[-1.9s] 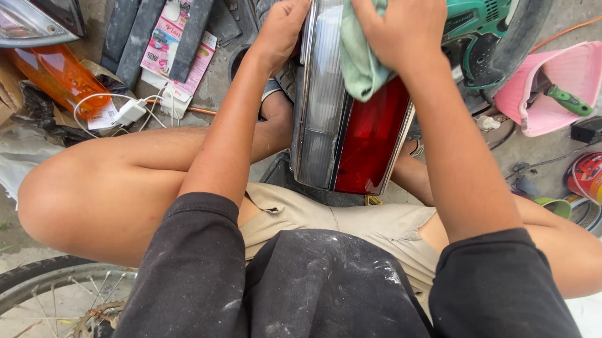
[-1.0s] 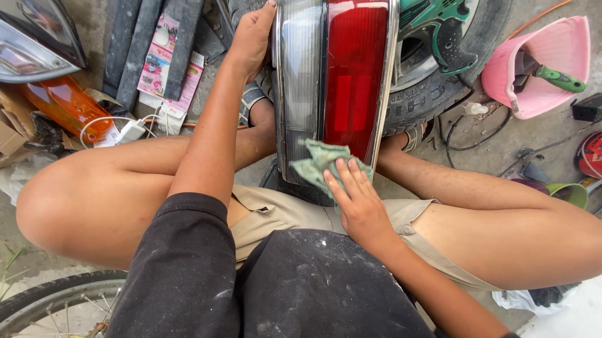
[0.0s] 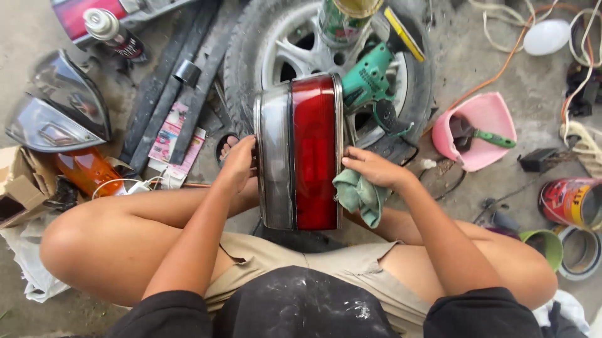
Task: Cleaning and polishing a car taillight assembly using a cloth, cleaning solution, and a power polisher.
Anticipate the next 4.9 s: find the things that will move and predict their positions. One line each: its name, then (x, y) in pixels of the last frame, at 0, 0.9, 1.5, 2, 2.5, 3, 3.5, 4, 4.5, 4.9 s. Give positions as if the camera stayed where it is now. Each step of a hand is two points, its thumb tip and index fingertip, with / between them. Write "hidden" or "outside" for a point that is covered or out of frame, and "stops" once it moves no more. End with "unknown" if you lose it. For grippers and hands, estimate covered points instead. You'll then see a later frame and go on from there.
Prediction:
red and clear taillight with chrome trim: (299, 153) (334, 109) (338, 116) (347, 102) (364, 97) (356, 105) (367, 103) (370, 106) (358, 117) (362, 124)
green cloth: (360, 195) (393, 200) (398, 211) (394, 204) (390, 196) (397, 197) (400, 189) (393, 187) (395, 199) (525, 131)
left hand: (255, 133)/(250, 134) (267, 131)/(280, 125) (263, 134)/(279, 126) (263, 142)/(279, 135) (263, 147)/(283, 140) (270, 154)/(290, 145) (290, 153)/(298, 136) (290, 147)/(304, 146) (280, 149)/(302, 105) (279, 142)/(314, 129)
right hand: (341, 161)/(338, 163) (394, 157)/(389, 162) (398, 167)/(395, 175) (397, 162)/(390, 172) (400, 162)/(387, 152) (398, 160)/(386, 155) (403, 157)/(397, 156) (393, 157)/(385, 150) (396, 167)/(387, 157) (511, 147)/(535, 127)

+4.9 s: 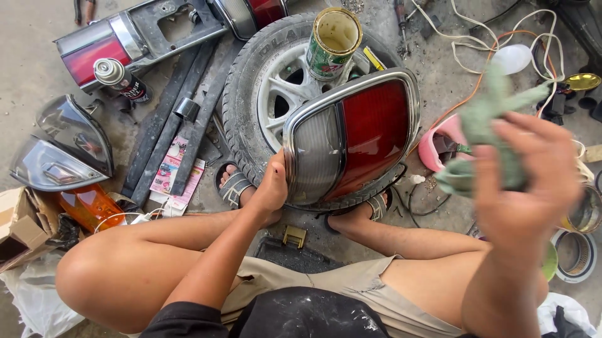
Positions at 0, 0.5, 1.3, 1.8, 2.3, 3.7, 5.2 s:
red and clear taillight with chrome trim: (350, 141) (338, 149) (336, 155) (342, 149) (339, 150) (340, 148) (365, 110)
green cloth: (489, 131) (365, 141) (359, 136) (385, 158) (384, 141) (385, 141) (307, 125)
left hand: (275, 164)/(308, 150) (286, 163)/(308, 148) (288, 171)/(308, 155) (280, 170)/(306, 151) (280, 175)/(304, 172) (287, 174)/(300, 168) (278, 170)/(301, 158)
right hand: (481, 147)/(497, 127) (363, 136)/(353, 114) (359, 136)/(343, 119) (388, 139)/(396, 110) (391, 109)/(388, 92) (391, 116)/(390, 91) (308, 156)/(287, 133)

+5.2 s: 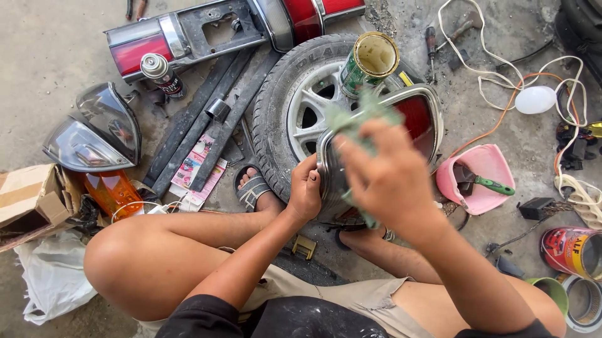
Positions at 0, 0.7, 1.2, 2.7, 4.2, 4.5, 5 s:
red and clear taillight with chrome trim: (406, 127) (350, 158) (363, 141) (392, 128) (352, 137) (343, 132) (324, 125)
green cloth: (357, 131) (371, 149) (373, 173) (349, 139) (358, 156) (362, 160) (354, 182)
left hand: (317, 172)/(334, 165) (319, 165)/(330, 164) (310, 160)/(333, 158) (306, 161)/(331, 155) (299, 153)/(324, 152) (292, 141)/(307, 161) (272, 118)/(293, 138)
right hand: (353, 161)/(338, 136) (364, 135)/(356, 117) (366, 171)/(363, 150) (312, 171)/(309, 129) (323, 154)/(336, 105) (340, 171)/(356, 135) (336, 186)/(351, 155)

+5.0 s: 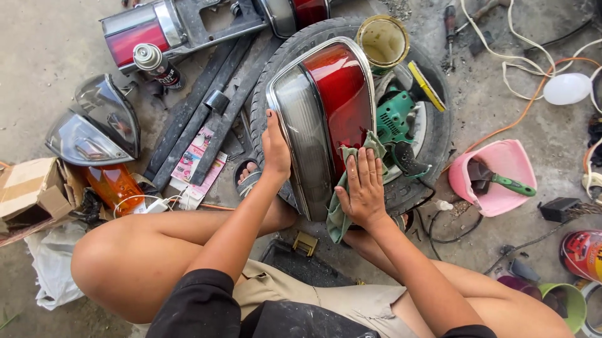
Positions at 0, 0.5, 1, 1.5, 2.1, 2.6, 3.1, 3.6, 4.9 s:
red and clear taillight with chrome trim: (323, 122) (300, 143) (311, 166) (305, 141) (301, 148) (324, 144) (305, 126) (300, 135) (309, 156)
green cloth: (353, 183) (329, 172) (296, 124) (340, 188) (313, 128) (276, 131) (309, 165) (342, 182) (291, 125)
left hand: (267, 114)/(289, 135) (255, 132)/(278, 139) (251, 131)/(274, 133) (253, 124)/(273, 128) (250, 125)/(279, 137) (248, 128)/(272, 126) (247, 120)/(264, 120) (248, 117)/(267, 119) (262, 127)/(268, 123)
right hand: (333, 186)/(350, 155) (306, 160)/(309, 126) (269, 85)/(281, 90) (331, 177)/(330, 151) (293, 98)/(289, 79) (253, 101)/(260, 97) (289, 167)/(293, 139) (331, 171)/(344, 145) (269, 94)/(280, 99)

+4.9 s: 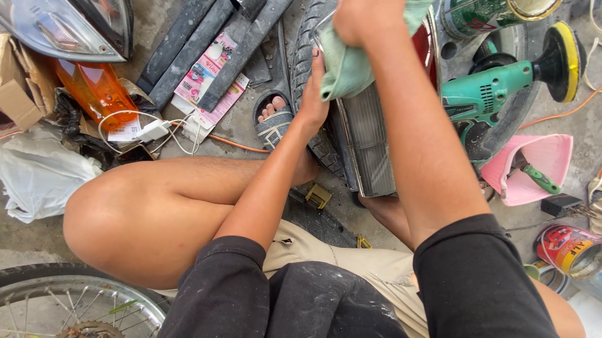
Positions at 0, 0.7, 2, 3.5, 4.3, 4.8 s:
red and clear taillight with chrome trim: (369, 117) (380, 84) (370, 123) (382, 108) (423, 149) hidden
green cloth: (353, 61) (375, 139) (358, 74) (404, 199) (461, 277) outside
left hand: (320, 62)/(321, 48) (303, 52)/(321, 47) (305, 51)/(338, 50) (320, 80)/(333, 78) (284, 125)/(332, 75) unknown
right hand: (338, 2)/(349, 13) (338, 141)/(350, 107) (344, 3)/outside (440, 179)/(452, 157) (505, 269)/(532, 253) unknown

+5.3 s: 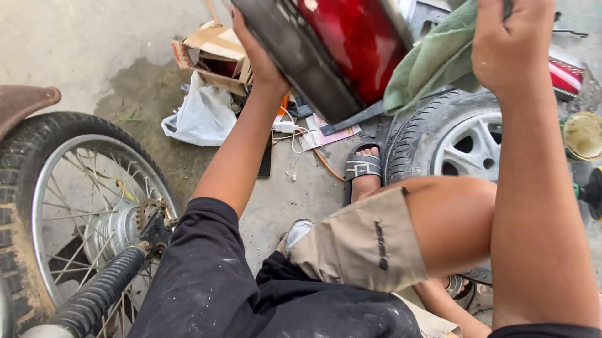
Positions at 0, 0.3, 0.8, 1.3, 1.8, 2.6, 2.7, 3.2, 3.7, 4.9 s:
red and clear taillight with chrome trim: (334, 47) (290, 86) (261, 144) (261, 157) (261, 156) (259, 162) (259, 163) (268, 162) (267, 164) (274, 182)
green cloth: (435, 61) (355, 92) (323, 166) (329, 159) (329, 157) (361, 116) (368, 112) (372, 112) (381, 101) (482, 174)
left hand: (238, 35)/(270, 17) (236, 74)/(268, 63) (222, 125)/(246, 131) (225, 147)/(238, 153) (227, 146)/(242, 151) (219, 146)/(227, 160) (222, 151)/(230, 163) (233, 145)/(236, 152) (237, 133)/(231, 129) (283, 44)/(285, 61)
right hand: outside (362, 40)/(358, 38) (306, 139)/(308, 143) (314, 129)/(315, 129) (314, 127)/(314, 128) (356, 83)/(352, 80) (366, 78)/(360, 75) (368, 79)/(367, 74) (380, 67)/(375, 61) (518, 161)/(510, 152)

